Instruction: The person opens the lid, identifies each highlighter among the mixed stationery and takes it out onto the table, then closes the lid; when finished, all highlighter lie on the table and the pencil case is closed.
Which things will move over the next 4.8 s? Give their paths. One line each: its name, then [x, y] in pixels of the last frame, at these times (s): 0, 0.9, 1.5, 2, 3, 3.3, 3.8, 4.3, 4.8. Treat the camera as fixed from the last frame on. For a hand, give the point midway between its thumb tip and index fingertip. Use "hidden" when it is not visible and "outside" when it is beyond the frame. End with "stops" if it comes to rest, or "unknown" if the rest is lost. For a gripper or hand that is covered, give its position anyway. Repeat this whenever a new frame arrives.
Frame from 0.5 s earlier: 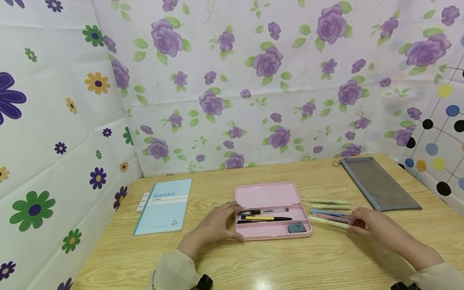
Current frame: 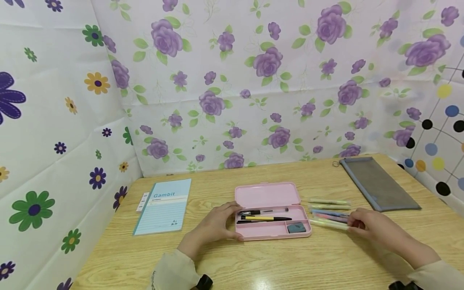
pale yellow highlighter: [331, 226] [331, 227] [335, 228] [351, 219] stops
right hand: [342, 229] [341, 230] [340, 226] [328, 210] [296, 200] [295, 200] [296, 196] [297, 197] [298, 201]

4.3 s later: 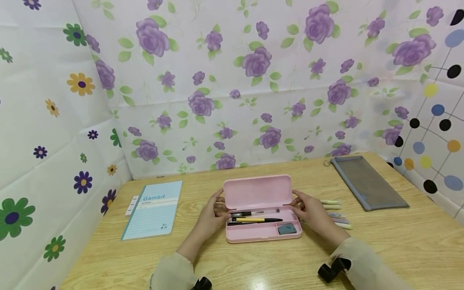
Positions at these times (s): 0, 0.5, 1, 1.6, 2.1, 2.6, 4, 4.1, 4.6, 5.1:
pink plastic pencil case: [262, 209] [262, 216] [262, 219] stops
left hand: [225, 199] [228, 207] [227, 209] [228, 209] [228, 208] [232, 217] [238, 222] stops
right hand: [288, 197] [288, 202] [282, 203] [282, 197] [282, 201] [282, 208] [279, 216] stops

